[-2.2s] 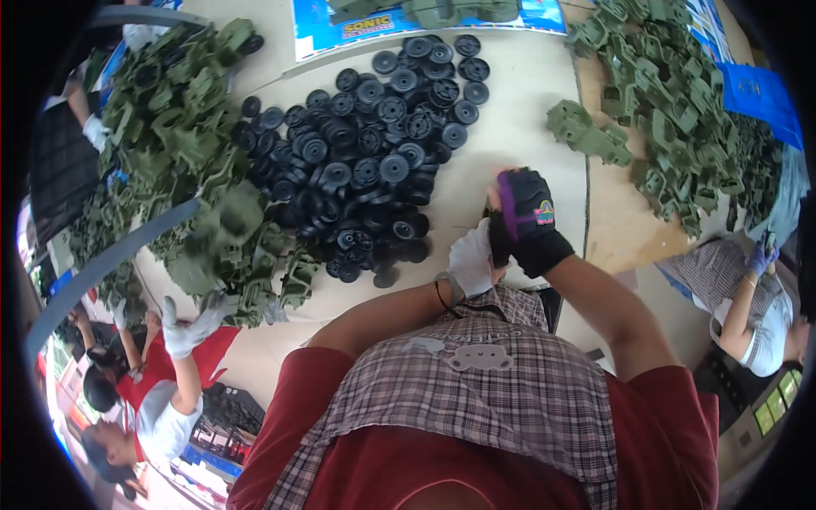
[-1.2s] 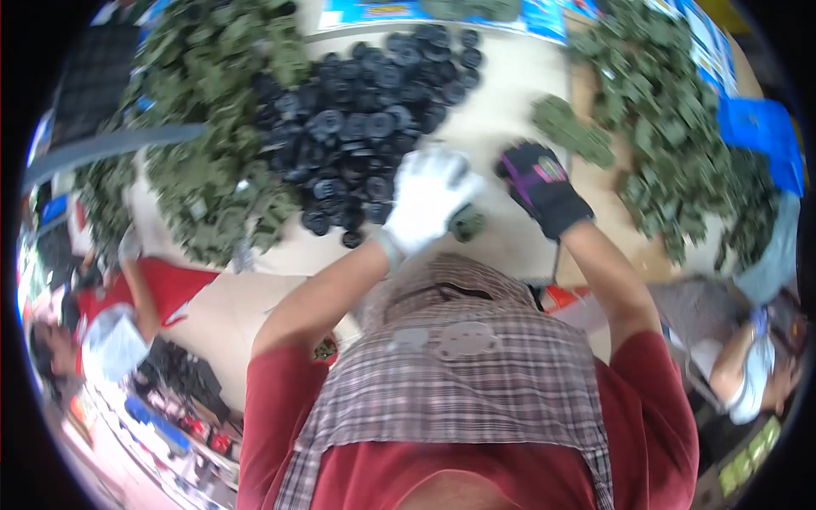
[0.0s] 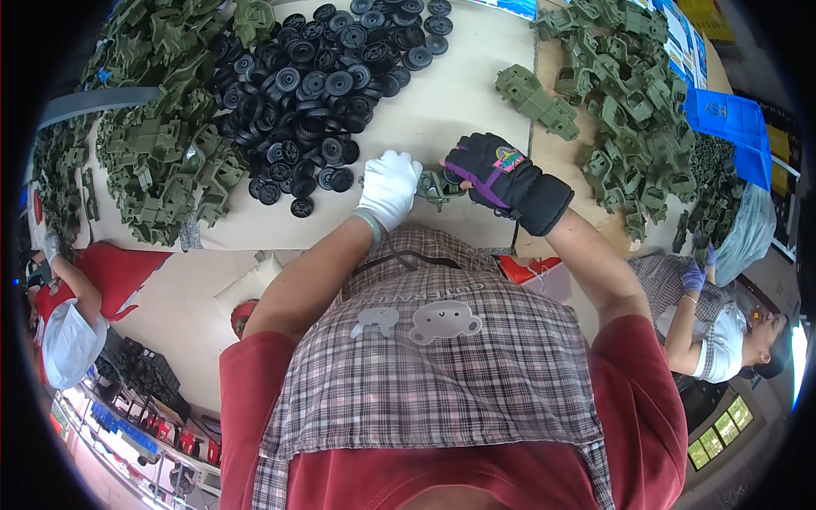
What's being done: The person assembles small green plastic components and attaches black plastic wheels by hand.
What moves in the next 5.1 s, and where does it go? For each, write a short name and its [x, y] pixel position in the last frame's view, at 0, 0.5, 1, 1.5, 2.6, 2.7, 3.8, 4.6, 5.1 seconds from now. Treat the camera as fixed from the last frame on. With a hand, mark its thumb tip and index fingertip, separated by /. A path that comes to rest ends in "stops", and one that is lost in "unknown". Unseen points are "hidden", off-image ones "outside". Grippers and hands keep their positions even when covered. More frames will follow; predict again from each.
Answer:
green plastic toy vehicle body: [433, 187] [434, 189] [432, 193] [454, 183] [423, 150] [423, 152] [413, 172] [414, 164] [423, 170]
black plastic wheel: hidden hidden hidden hidden [459, 147] [457, 147] hidden [435, 153] [404, 136]
black plastic wheel: [436, 45] [436, 45] [436, 45] [436, 45] [436, 45] [436, 45] [436, 45] [436, 45] [454, 107]
left hand: [406, 190]/[407, 172] [408, 193]/[408, 174] [413, 199]/[411, 184] [422, 177]/[426, 173] [419, 185]/[399, 142] [417, 186]/[399, 146] [416, 198]/[406, 163] [422, 196]/[402, 170] [383, 194]/[390, 156]
right hand: [463, 184]/[453, 163] [438, 150]/[442, 140] [443, 164]/[448, 153] [439, 98]/[449, 83] [461, 165]/[461, 137] [458, 164]/[457, 136] [416, 125]/[420, 114] [430, 90]/[434, 78] [464, 120]/[458, 107]

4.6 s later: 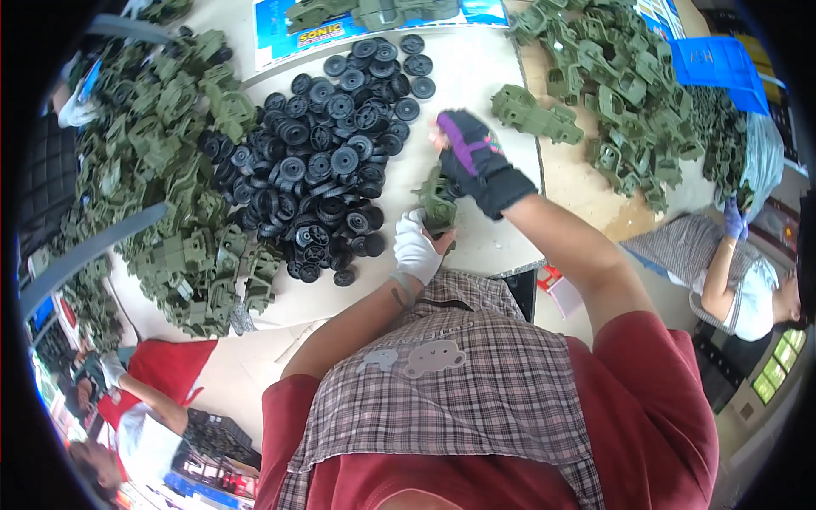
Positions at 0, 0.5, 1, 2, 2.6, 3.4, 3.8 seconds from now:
green plastic toy vehicle body: [436, 204] [448, 215] [460, 224] [458, 230] [285, 181] [86, 146] hidden
black plastic wheel: [453, 189] [421, 188] hidden hidden hidden hidden hidden
black plastic wheel: [422, 88] [459, 143] [491, 203] hidden hidden hidden hidden
left hand: [452, 232]/[427, 213] [418, 246]/[415, 212] [434, 245]/[430, 215] [447, 242]/[438, 222] [452, 243]/[441, 221] [102, 134]/[105, 137] [321, 193]/[323, 180]
right hand: [433, 137]/[432, 123] [472, 152]/[463, 140] [497, 216]/[486, 189] [454, 219]/[453, 204] [456, 223]/[455, 211] [517, 171]/[517, 148] [540, 141]/[528, 109]

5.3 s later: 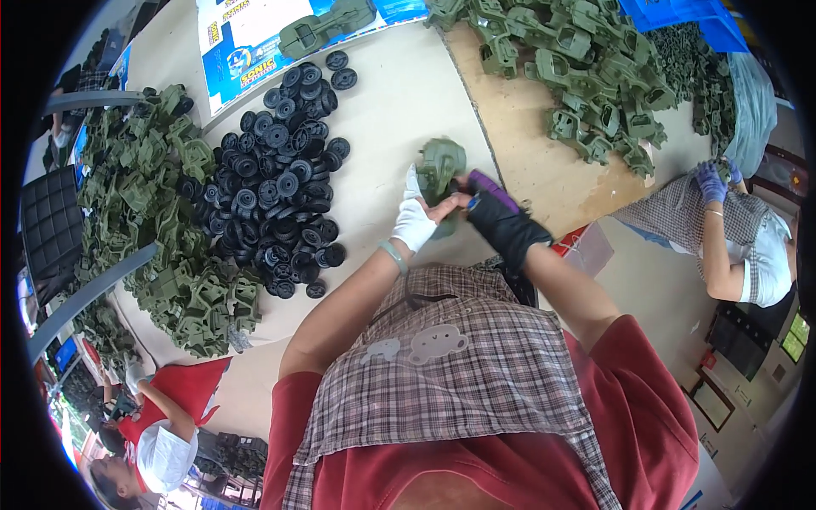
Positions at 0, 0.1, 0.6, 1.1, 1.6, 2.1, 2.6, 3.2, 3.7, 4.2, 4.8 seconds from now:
green plastic toy vehicle body: [440, 178] [433, 184] [423, 212] [427, 217] [434, 222] [433, 220] [411, 219] [406, 194] [417, 195] [418, 185] [424, 181]
black plastic wheel: hidden hidden [453, 189] [448, 201] [448, 209] [449, 217] [450, 226] [434, 243] [419, 251] hidden hidden
black plastic wheel: hidden hidden hidden hidden hidden hidden hidden [446, 158] [437, 192] [418, 192] hidden
left hand: [452, 201]/[414, 168] [437, 204]/[401, 162] [409, 228]/[413, 198] [415, 224]/[415, 204] [420, 219]/[420, 206] [417, 216]/[419, 204] [409, 252]/[414, 227] [421, 198]/[386, 186] [432, 212]/[389, 184] [429, 210]/[395, 190] [439, 208]/[410, 184]
right hand: [458, 193]/[458, 181] [448, 199]/[446, 189] [463, 202]/[453, 181] [461, 211]/[447, 192] [433, 206]/[422, 192] [430, 205]/[419, 188] [360, 153]/[343, 137] [451, 164]/[451, 146] [450, 199]/[435, 176] [440, 188]/[419, 159] [419, 143]/[419, 131]

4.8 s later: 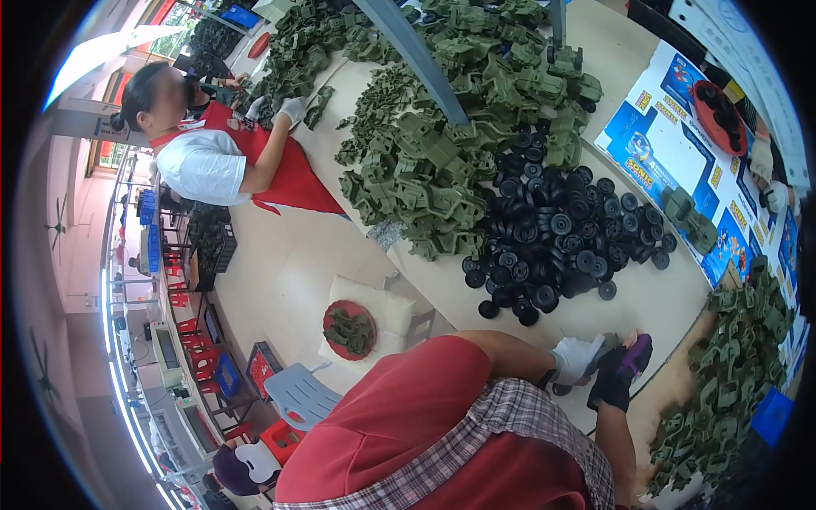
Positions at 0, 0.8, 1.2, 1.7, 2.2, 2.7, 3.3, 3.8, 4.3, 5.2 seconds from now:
green plastic toy vehicle body: [602, 353] [589, 358] [588, 360] [582, 365] [583, 360] [588, 365] [574, 377] [567, 377] [572, 379] [591, 360]
black plastic wheel: [607, 291] [607, 291] [607, 291] [607, 291] [609, 331] [607, 373] [594, 390] hidden hidden [584, 392]
left hand: [585, 375]/[595, 344] [578, 376]/[588, 352] [575, 378]/[588, 337] [584, 353]/[591, 333] [560, 365]/[586, 342] [557, 368]/[584, 347] [559, 369]/[575, 356] [558, 373]/[570, 363] [559, 374]/[571, 364] [590, 368]/[596, 324]
right hand: [630, 336]/[636, 330] [614, 345]/[621, 339] [631, 341]/[625, 342] [623, 360]/[617, 364] [604, 292]/[613, 277] [604, 382]/[614, 364] [589, 390]/[608, 378] [575, 371]/[591, 359] [583, 366]/[602, 359] [654, 284]/[673, 268]

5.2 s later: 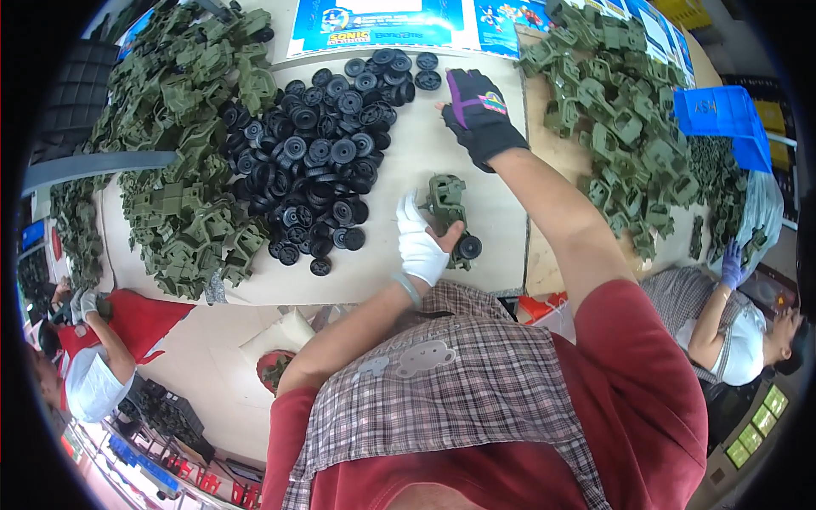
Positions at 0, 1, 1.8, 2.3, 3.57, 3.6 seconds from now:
green plastic toy vehicle body: [447, 217] [437, 214] [435, 242] [436, 242] hidden hidden
black plastic wheel: [469, 247] [436, 265] [441, 264] [444, 271] hidden hidden
left hand: [455, 223]/[418, 185] [449, 237]/[417, 189] [446, 244]/[421, 205] [456, 251]/[443, 211] [323, 166]/[330, 147] [338, 185]/[345, 168]
right hand: [444, 104]/[452, 76] [460, 191]/[456, 193] [420, 216]/[408, 202] [418, 204]/[420, 195] [516, 118]/[521, 93] [524, 105]/[526, 78]

